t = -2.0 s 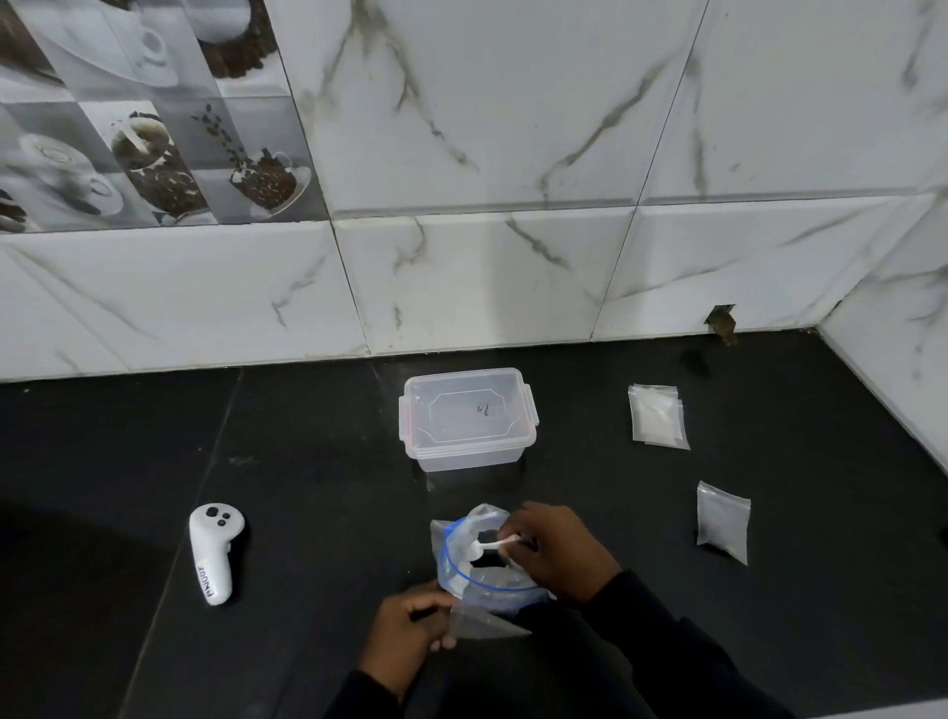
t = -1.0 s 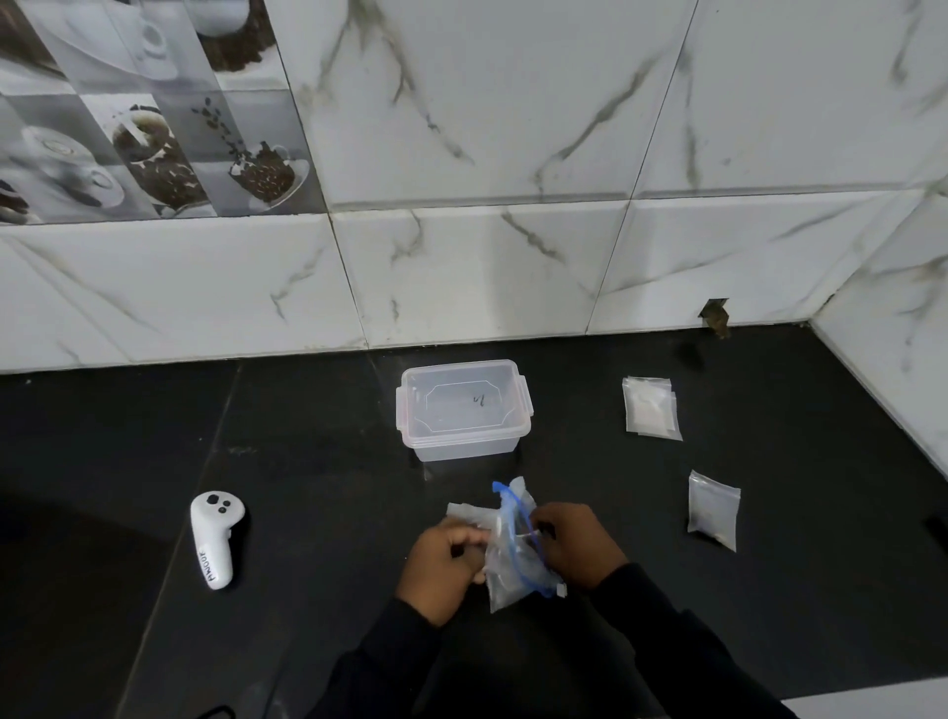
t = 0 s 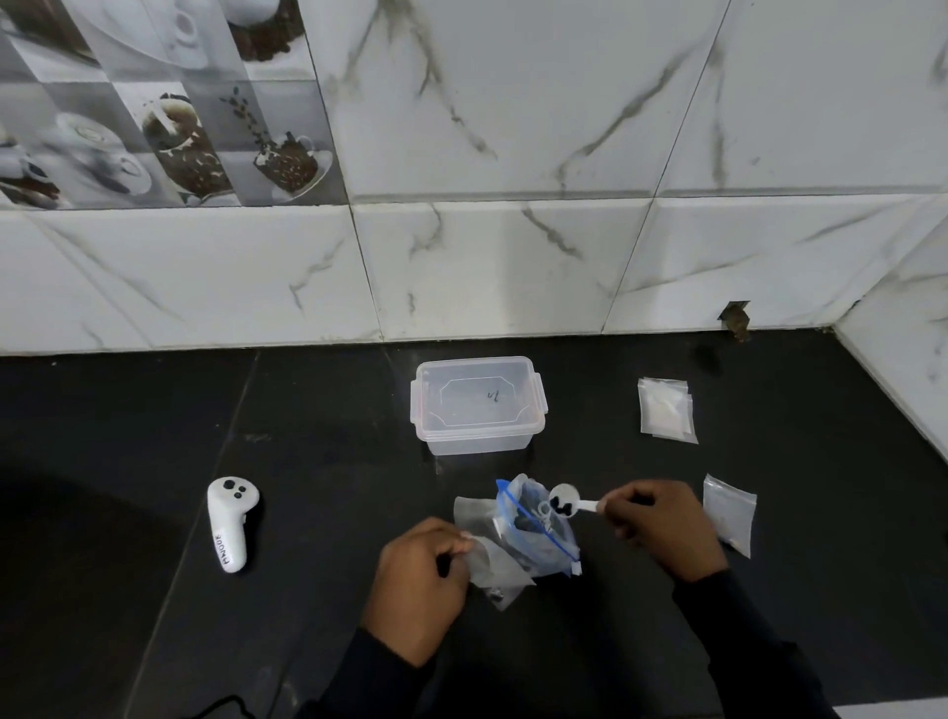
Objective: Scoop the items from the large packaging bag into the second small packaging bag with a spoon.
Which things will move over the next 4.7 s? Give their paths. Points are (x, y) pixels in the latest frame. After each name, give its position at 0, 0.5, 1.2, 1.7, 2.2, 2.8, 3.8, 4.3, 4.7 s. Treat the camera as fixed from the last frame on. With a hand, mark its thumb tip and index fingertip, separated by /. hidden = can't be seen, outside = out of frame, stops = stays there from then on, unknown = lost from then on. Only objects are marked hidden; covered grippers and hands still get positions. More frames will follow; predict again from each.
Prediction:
large clear bag with blue zipper: (521, 531) (521, 531) (521, 531) (501, 537) (510, 537) (515, 530) (551, 495) stops
white plastic spoon: (578, 504) (528, 531) (531, 513) (516, 515) (512, 506) (544, 510) (548, 505) (509, 528) (595, 470)
small clear zip bag: (498, 572) (507, 577) (502, 578) (513, 637) (511, 580) (490, 613) (525, 549) (513, 554) (516, 543)
left hand: (455, 557)/(478, 553) (482, 518)/(488, 516) (473, 529)/(481, 515) (478, 631)/(498, 621) (485, 566)/(497, 565) (466, 594)/(470, 598) (493, 519)/(509, 508) (492, 517)/(500, 508) (484, 510)/(496, 503)
right hand: (606, 509)/(602, 517) (538, 564)/(551, 573) (547, 541)/(563, 554) (527, 517)/(524, 523) (551, 529)/(557, 552) (567, 520)/(573, 531) (574, 524)/(587, 542) (521, 586)/(527, 585) (606, 504)/(617, 518)

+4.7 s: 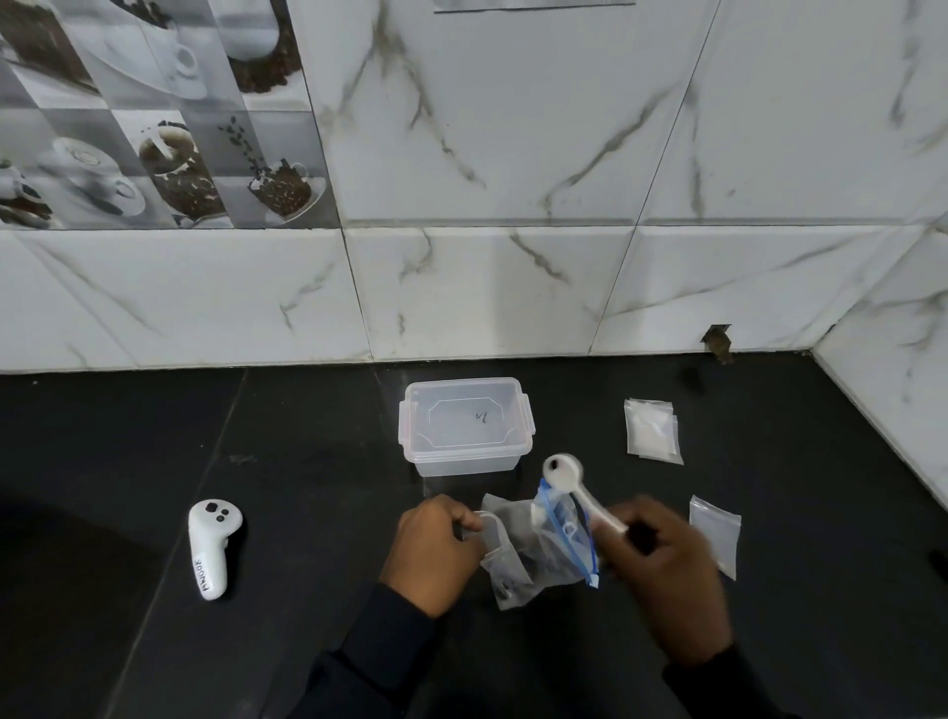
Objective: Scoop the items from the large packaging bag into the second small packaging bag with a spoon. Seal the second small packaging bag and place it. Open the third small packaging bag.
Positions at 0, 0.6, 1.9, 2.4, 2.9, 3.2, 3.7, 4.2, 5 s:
white plastic spoon: (581, 492) (548, 530) hidden hidden hidden hidden hidden hidden hidden
small clear zip bag: (504, 566) (518, 569) (694, 529) (732, 530) (710, 545) stops
small clear zip bag: (652, 431) (652, 431) (652, 431) (652, 431) (643, 428) (644, 439) (638, 446) (591, 439) (575, 463)
left hand: (472, 532)/(483, 525) (490, 551)/(505, 538) (665, 504)/(662, 480) (700, 507)/(701, 512) (665, 452)/(658, 456) (630, 440)/(623, 450) (629, 429)/(617, 433) (606, 423)/(581, 416) (564, 436)/(577, 441)
right hand: (592, 526)/(602, 540) (555, 537)/(575, 541) (708, 515)/(702, 507) (740, 526)/(748, 539) (643, 416)/(653, 396) (645, 422)/(650, 413) (650, 431)/(655, 433) (610, 436)/(613, 430) (584, 442)/(580, 452)

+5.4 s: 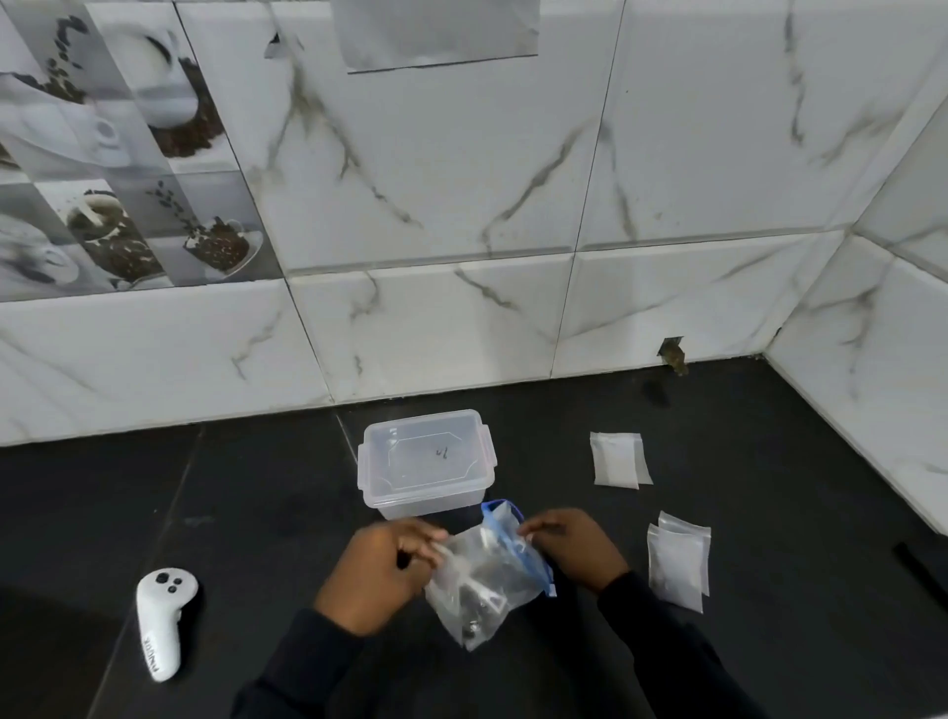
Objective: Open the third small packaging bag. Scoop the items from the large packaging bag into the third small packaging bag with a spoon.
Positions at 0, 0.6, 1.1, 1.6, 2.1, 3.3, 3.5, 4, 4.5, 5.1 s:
large clear bag with blue zipper: (498, 569) (472, 575) (451, 579) (440, 588) (421, 591) (422, 627) stops
white plastic spoon: hidden hidden (467, 575) (461, 586) (462, 554) (522, 564) (531, 561) (488, 546) (472, 564) (532, 505)
small clear zip bag: (456, 581) (481, 670) (470, 657) (460, 662) (449, 661) (412, 648) (420, 623) (474, 590) (461, 594) (397, 619)
left hand: (420, 570)/(441, 571) (445, 652)/(462, 649) (432, 649)/(451, 641) (420, 644)/(437, 640) (413, 643)/(432, 639) (391, 653)/(407, 641) (393, 635)/(414, 620) (451, 570)/(465, 574) (457, 573)/(462, 563) (379, 612)/(396, 596)
right hand: (537, 543)/(520, 548) (498, 572)/(492, 580) (480, 576)/(482, 577) (475, 578)/(478, 559) (474, 553)/(472, 547) (546, 560)/(550, 578) (556, 557)/(557, 574) (513, 552)/(509, 562) (486, 611)/(485, 595) (560, 519)/(556, 529)

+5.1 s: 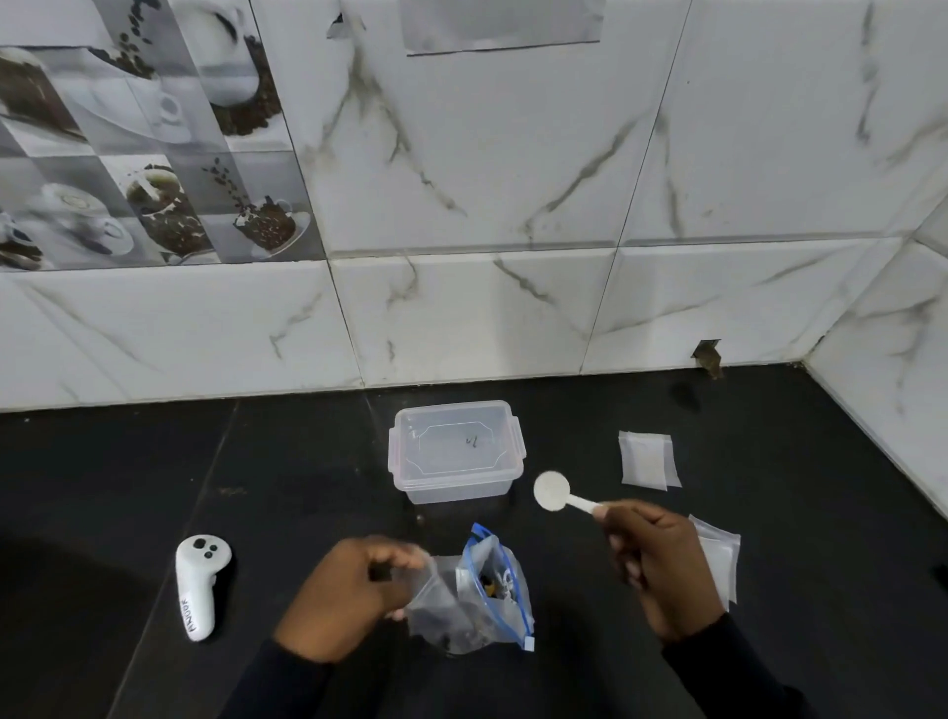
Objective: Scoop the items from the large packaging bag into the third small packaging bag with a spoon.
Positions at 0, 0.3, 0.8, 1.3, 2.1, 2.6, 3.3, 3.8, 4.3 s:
large clear bag with blue zipper: (480, 599) (480, 599) (467, 574) (477, 564) (472, 606) stops
white plastic spoon: (569, 498) (511, 586) (508, 581) (518, 554) (506, 540) (481, 560) (495, 593) (489, 590) (482, 587)
small clear zip bag: (432, 599) (430, 690) (473, 629) (465, 618) (433, 621) (452, 588) (399, 593) (447, 584) (552, 520)
left hand: (415, 591)/(431, 576) (412, 673)/(426, 661) (451, 620)/(467, 607) (444, 607)/(462, 590) (411, 625)/(433, 607) (462, 568)/(464, 542) (371, 596)/(390, 573) (424, 582)/(440, 561) (532, 506)/(536, 492)
right hand: (597, 514)/(592, 523) (535, 589)/(534, 604) (500, 575)/(509, 588) (535, 554)/(540, 562) (535, 535)/(531, 548) (502, 608)/(497, 590) (508, 608)/(516, 621) (485, 582)/(495, 583) (539, 536)/(549, 495)

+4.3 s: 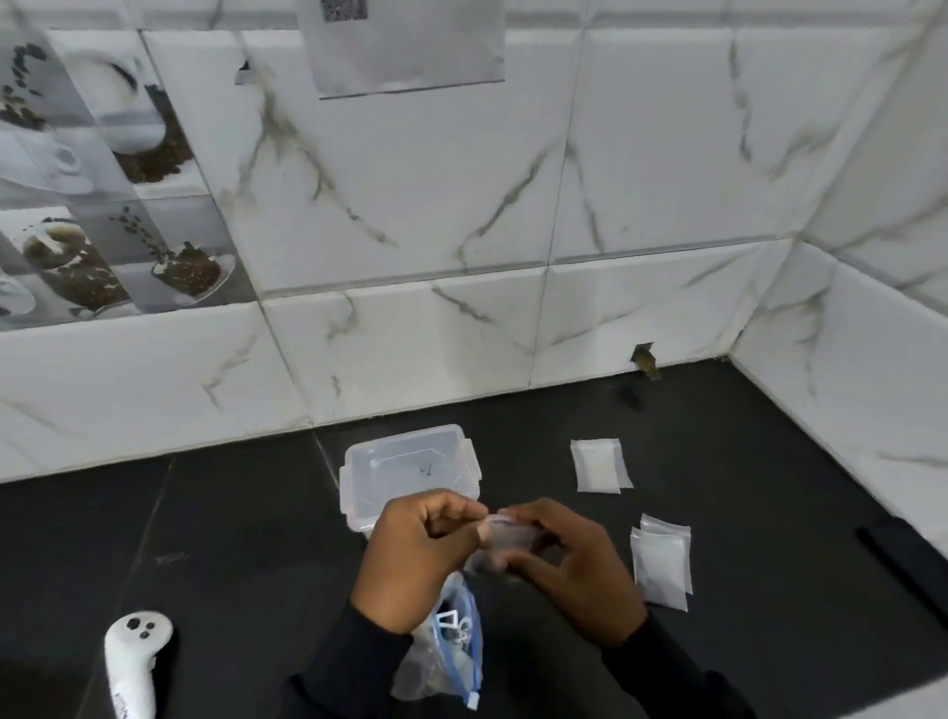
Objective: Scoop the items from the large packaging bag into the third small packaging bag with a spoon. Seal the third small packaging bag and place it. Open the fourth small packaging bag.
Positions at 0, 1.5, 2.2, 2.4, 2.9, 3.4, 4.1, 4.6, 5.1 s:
large clear bag with blue zipper: (441, 646) (441, 646) (441, 646) (441, 646) (441, 646) (416, 638) (437, 621) (443, 601) (436, 603)
white plastic spoon: (450, 623) (450, 623) (450, 623) (450, 623) (450, 623) (446, 615) (467, 584) (473, 580) (462, 582)
small clear zip bag: (504, 543) (660, 564) stops
small clear zip bag: (597, 465) (608, 455) (497, 507) (452, 571) outside outside (407, 708) (440, 674) (420, 674)
left hand: (483, 531)/(485, 516) (590, 499)/(576, 511) (483, 495)/(464, 493) (436, 560)/(440, 550) outside/(395, 708) outside (378, 711)/(389, 692) (412, 676)/(424, 656) (391, 669)/(406, 660)
right hand: (492, 561)/(499, 517) (595, 455)/(612, 463) (506, 536)/(524, 553) (460, 597)/(472, 589) (442, 660)/(457, 674) (439, 614)/(437, 601) (474, 592)/(482, 606) (477, 591)/(478, 597) (482, 589)/(487, 602)

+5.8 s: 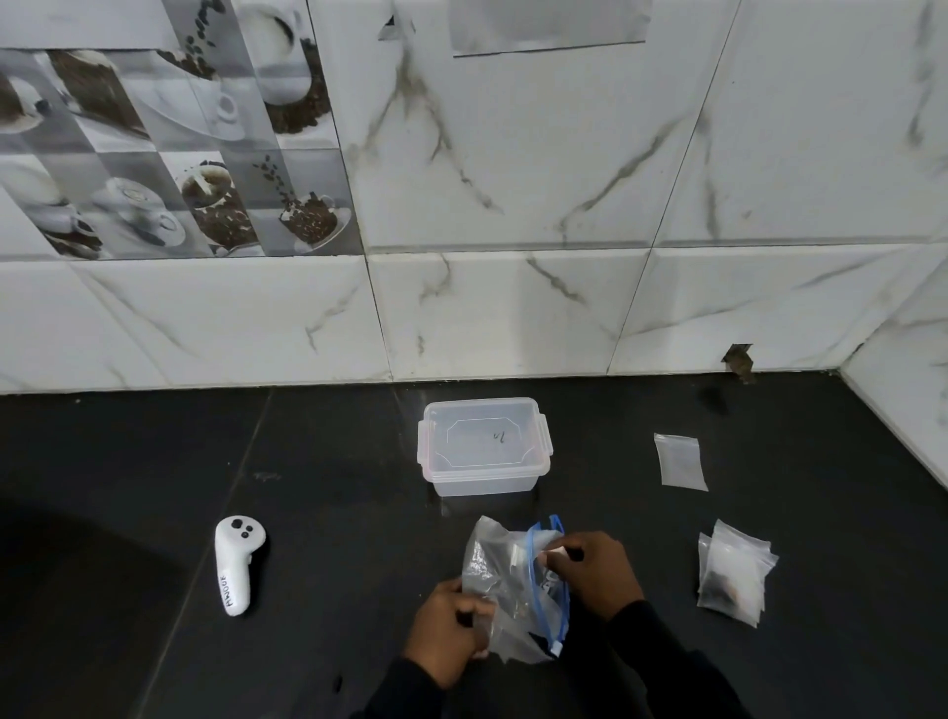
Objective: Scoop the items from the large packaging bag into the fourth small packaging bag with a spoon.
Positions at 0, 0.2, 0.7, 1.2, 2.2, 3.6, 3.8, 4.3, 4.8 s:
large clear bag with blue zipper: (515, 581) (518, 576) (522, 562) (499, 578) (499, 578) (490, 568) (496, 559) (476, 562) (477, 559)
white plastic spoon: (536, 556) (543, 550) (542, 552) (542, 554) (504, 574) (510, 554) (522, 537) (508, 545) (504, 533)
small clear zip bag: (511, 635) (515, 623) (530, 606) (472, 627) (494, 607) (471, 606) (481, 605) (435, 608) (455, 611)
left hand: (487, 640)/(500, 631) (492, 606)/(503, 611) (499, 596)/(520, 585) (445, 636)/(458, 613) (481, 563)/(481, 554) (444, 607)/(456, 597) (457, 599)/(464, 589) (398, 599)/(411, 578) (432, 585)/(455, 567)
right hand: (548, 560)/(552, 578) (557, 549)/(562, 571) (556, 554)/(563, 564) (554, 548)/(561, 569) (525, 610)/(522, 588) (517, 556)/(522, 573) (521, 542)/(521, 553) (509, 544)/(503, 550) (505, 532)/(499, 541)

